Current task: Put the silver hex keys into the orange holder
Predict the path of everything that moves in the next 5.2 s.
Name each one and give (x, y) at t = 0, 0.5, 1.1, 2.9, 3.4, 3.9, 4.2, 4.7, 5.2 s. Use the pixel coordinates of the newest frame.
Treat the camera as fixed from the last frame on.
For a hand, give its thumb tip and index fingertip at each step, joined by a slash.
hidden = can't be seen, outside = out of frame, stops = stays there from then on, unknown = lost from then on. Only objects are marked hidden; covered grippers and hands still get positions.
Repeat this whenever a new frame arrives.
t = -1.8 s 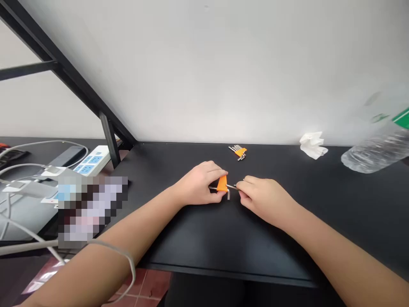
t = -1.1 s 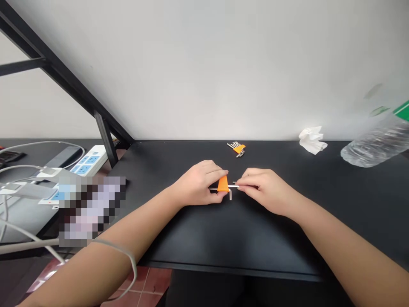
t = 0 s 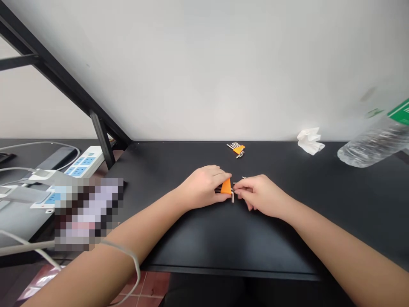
largest silver hex key: (233, 195) (227, 191) (230, 192) (235, 192) (230, 191) (228, 189) (228, 189) (232, 191) (235, 194)
silver hex key: hidden hidden hidden hidden hidden hidden (243, 182) (234, 179) (234, 182)
left hand: (230, 193)/(234, 179) (226, 195)/(227, 175) (224, 190)/(231, 175) (227, 189)/(231, 173) (225, 187)/(230, 173) (222, 186)/(227, 172) (222, 186)/(228, 172) (225, 188)/(232, 173) (230, 191)/(234, 176)
right hand: (240, 190)/(238, 199) (243, 188)/(244, 193) (238, 184)/(232, 189) unknown

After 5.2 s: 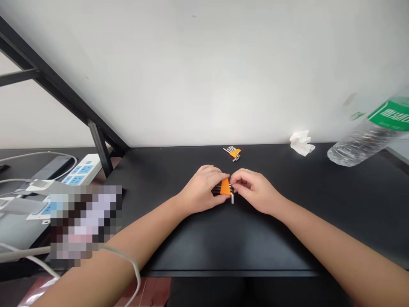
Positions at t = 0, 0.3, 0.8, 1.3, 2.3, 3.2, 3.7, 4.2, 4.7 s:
thin silver hex key: hidden hidden (240, 186) (232, 182) (229, 185) hidden hidden hidden hidden
thin silver hex key: hidden hidden hidden hidden (245, 183) (234, 183) stops
right hand: (236, 186)/(231, 188) (236, 183)/(238, 184) (250, 187)/(251, 193) (243, 185)/(239, 189) (252, 187)/(253, 189) (242, 185)/(238, 190) (244, 185)/(237, 190) (241, 188)/(236, 193) (245, 182)/(247, 186)

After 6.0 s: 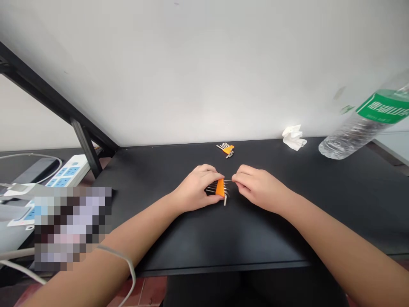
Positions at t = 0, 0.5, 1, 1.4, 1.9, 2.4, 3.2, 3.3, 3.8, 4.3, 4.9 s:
orange hex key holder: (220, 188) (225, 199) (215, 179) (218, 181) (216, 181) (219, 179) (218, 184) (218, 184) (218, 183) (220, 191) (207, 175)
largest silver hex key: (226, 198) (231, 210) (222, 188) (227, 187) (223, 187) (225, 188) (228, 188) (229, 189) (224, 189) (230, 197) (234, 176)
left hand: (222, 195)/(225, 179) (228, 206)/(234, 190) (219, 185)/(216, 169) (222, 190)/(219, 172) (222, 189)/(216, 171) (224, 187)/(220, 175) (221, 192)/(220, 177) (221, 193)/(220, 176) (220, 192)/(220, 175) (223, 200)/(224, 185) (210, 182)/(209, 169)
right hand: (240, 184)/(235, 187) (228, 192)/(235, 185) (221, 196)/(227, 186) (226, 194)/(222, 177) (229, 187)/(223, 184) (230, 180)/(226, 180) (231, 190)/(229, 188) (230, 192)/(227, 191) (227, 180)/(228, 190) (234, 194)/(234, 202) (239, 161)/(246, 172)

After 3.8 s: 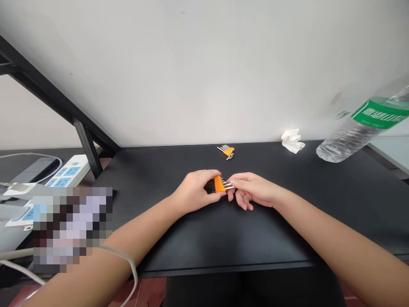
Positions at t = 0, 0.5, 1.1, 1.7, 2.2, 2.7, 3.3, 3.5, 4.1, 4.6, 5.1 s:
orange hex key holder: (219, 184) (221, 192) (208, 177) (209, 176) (212, 177) (224, 190) (210, 175) stops
largest silver hex key: (229, 188) (235, 197) (237, 177) (235, 185) stops
bunch of small silver hex keys: hidden hidden hidden hidden (216, 175) (228, 181) (234, 170) (236, 171) stops
left hand: (221, 193)/(221, 177) (224, 201)/(225, 186) (211, 183)/(210, 171) (212, 184)/(211, 172) (214, 184)/(215, 168) (225, 196)/(231, 178) (212, 181)/(212, 167) stops
right hand: (228, 181)/(229, 192) (235, 195)/(235, 203) (239, 163)/(246, 174) (245, 165)/(250, 171) (242, 179)/(236, 177) (228, 186)/(233, 192) (239, 165)/(245, 174) (241, 166)/(248, 175) (241, 175)/(238, 167) (246, 173)/(237, 173) (251, 174)/(241, 177)

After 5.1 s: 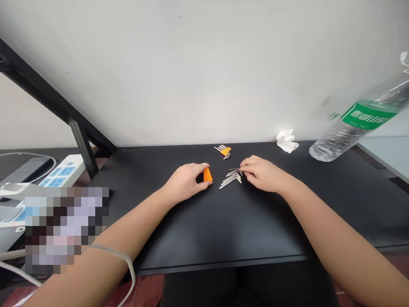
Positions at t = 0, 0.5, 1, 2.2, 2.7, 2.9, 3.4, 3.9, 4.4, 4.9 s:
largest silver hex key: (228, 182) (228, 182) (228, 182) (222, 180) (218, 180) (217, 179) (219, 181) (223, 183) (222, 181) (217, 187)
silver hex key: hidden hidden hidden hidden hidden hidden (226, 178) (224, 181) (221, 178) (218, 183)
bunch of small silver hex keys: (233, 171) (231, 175) (226, 179) hidden (229, 174) stops
right hand: (247, 173)/(237, 176) (234, 180)/(232, 174) (236, 182)/(232, 181) (230, 183)/(225, 187) (242, 179)/(241, 184) (240, 181)/(239, 185) (238, 182)/(236, 185) (232, 182)/(230, 185) (221, 176)/(228, 182) (236, 180)/(235, 182)

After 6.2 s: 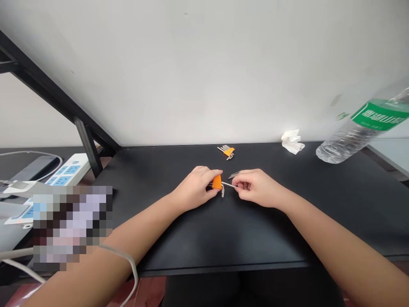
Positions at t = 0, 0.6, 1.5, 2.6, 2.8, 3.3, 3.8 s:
orange hex key holder: (217, 182) (223, 189) (216, 181) (221, 187) (224, 191) (221, 184) (219, 182)
largest silver hex key: (222, 192) (227, 200) (222, 191) (226, 197) (231, 200) (227, 193) (225, 191)
silver hex key: (224, 188) (230, 196) (223, 185) (228, 192) (233, 196) (229, 191) (225, 186)
silver hex key: hidden hidden (233, 177) (230, 186) (231, 186) (228, 184) hidden
left hand: (216, 186)/(222, 173) (222, 191)/(229, 180) (215, 186)/(221, 172) (220, 190)/(229, 178) (223, 191)/(230, 179) (222, 185)/(227, 174) (218, 184)/(224, 172)
right hand: (241, 190)/(239, 193) (223, 185)/(229, 188) (243, 179)/(239, 181) (234, 189)/(235, 192) (225, 182)/(232, 187) (224, 183)/(227, 183) (234, 179)/(236, 182)

